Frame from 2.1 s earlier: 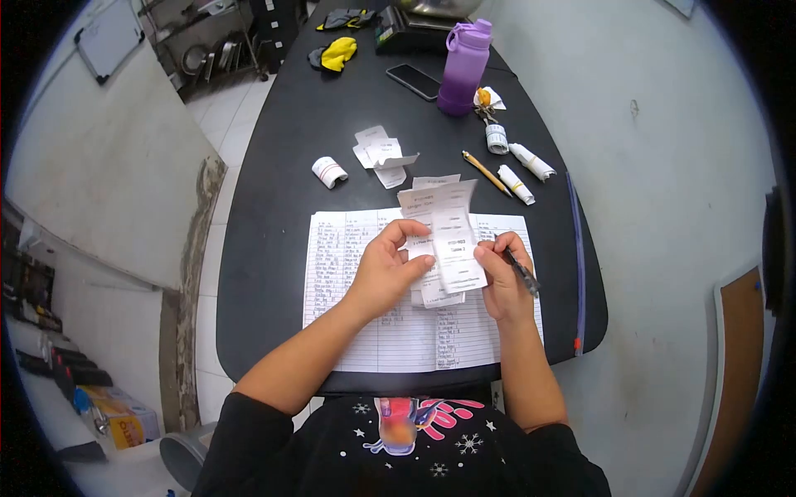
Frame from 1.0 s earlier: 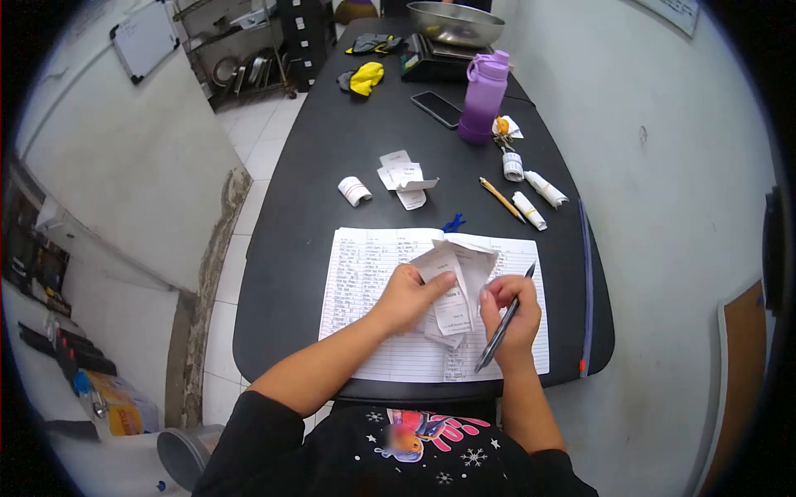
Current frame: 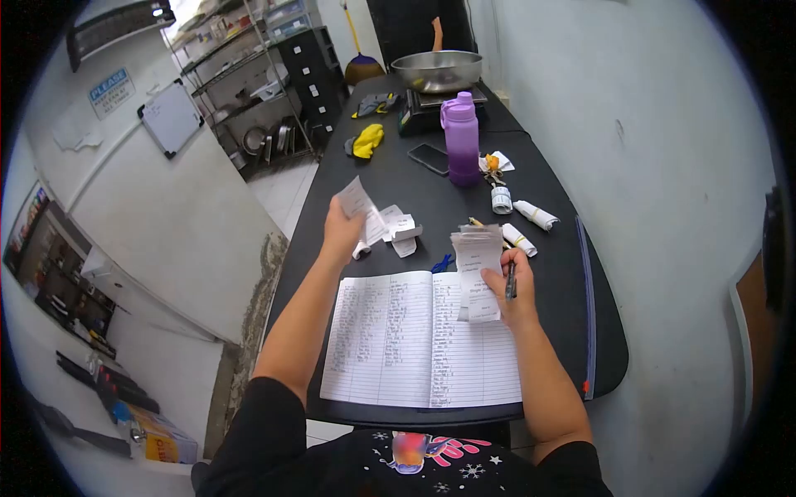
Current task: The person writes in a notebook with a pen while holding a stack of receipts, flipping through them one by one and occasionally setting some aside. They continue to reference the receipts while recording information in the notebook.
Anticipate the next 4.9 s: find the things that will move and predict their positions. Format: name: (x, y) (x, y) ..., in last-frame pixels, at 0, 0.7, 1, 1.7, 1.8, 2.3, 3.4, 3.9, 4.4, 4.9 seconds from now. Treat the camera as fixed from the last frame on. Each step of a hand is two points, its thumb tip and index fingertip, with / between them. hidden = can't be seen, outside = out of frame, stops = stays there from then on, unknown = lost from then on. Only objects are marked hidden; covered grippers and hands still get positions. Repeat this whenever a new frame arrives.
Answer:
black pen: (511, 277) (509, 279) (508, 281) (505, 282) (504, 283) (502, 284) (479, 312) stops
stack of receipts: (479, 271) (480, 270) (479, 272) (475, 275) (473, 276) (470, 277) (439, 302) (437, 300) stops
single white receipt: (362, 209) (395, 224) (393, 220) (390, 221) (391, 220) (396, 226) (386, 224) stops
left hand: (364, 213)/(353, 198) (394, 231)/(393, 218) (401, 243)/(395, 233) (405, 243)/(395, 234) (405, 243)/(397, 231) (413, 254)/(396, 221) (423, 319)/(424, 281) (420, 320)/(423, 280) (419, 318)/(423, 277) (415, 311)/(422, 276)
right hand: (481, 271)/(498, 262) (485, 268)/(502, 261) (483, 271)/(500, 263) (477, 274)/(494, 267) (477, 275)/(492, 268) (473, 275)/(490, 269) (442, 302)/(460, 291) (442, 303)/(456, 291) stops

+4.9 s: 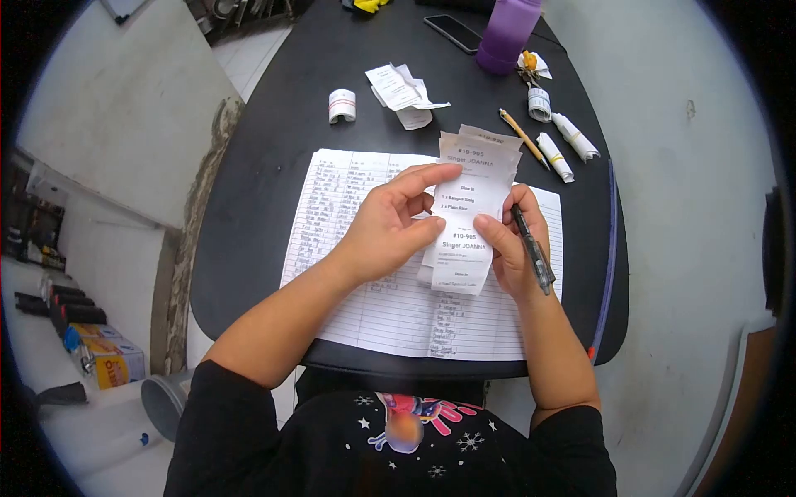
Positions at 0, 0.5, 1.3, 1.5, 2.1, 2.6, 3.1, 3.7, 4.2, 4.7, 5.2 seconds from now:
black pen: (531, 247) (529, 245) (506, 244) (507, 243) (506, 243) (506, 243) (511, 239) (568, 214) (570, 241) stops
stack of receipts: (470, 210) (465, 203) (452, 184) (451, 183) (451, 181) (452, 182) (451, 181) (456, 195) stops
left hand: (442, 224)/(459, 172) (439, 220)/(452, 164) (424, 209)/(437, 148) (424, 206)/(436, 146) (423, 207)/(436, 147) (423, 207)/(434, 147) (426, 210)/(433, 148) (429, 216)/(445, 161) stops
right hand: (480, 217)/(497, 205) (477, 223)/(495, 208) (469, 239)/(488, 209) (470, 240)/(488, 211) (470, 239)/(488, 210) (471, 239)/(487, 210) (478, 223)/(491, 206) (541, 193)/(543, 211) (534, 224)/(543, 242) (528, 227)/(537, 244) (528, 228)/(537, 244)

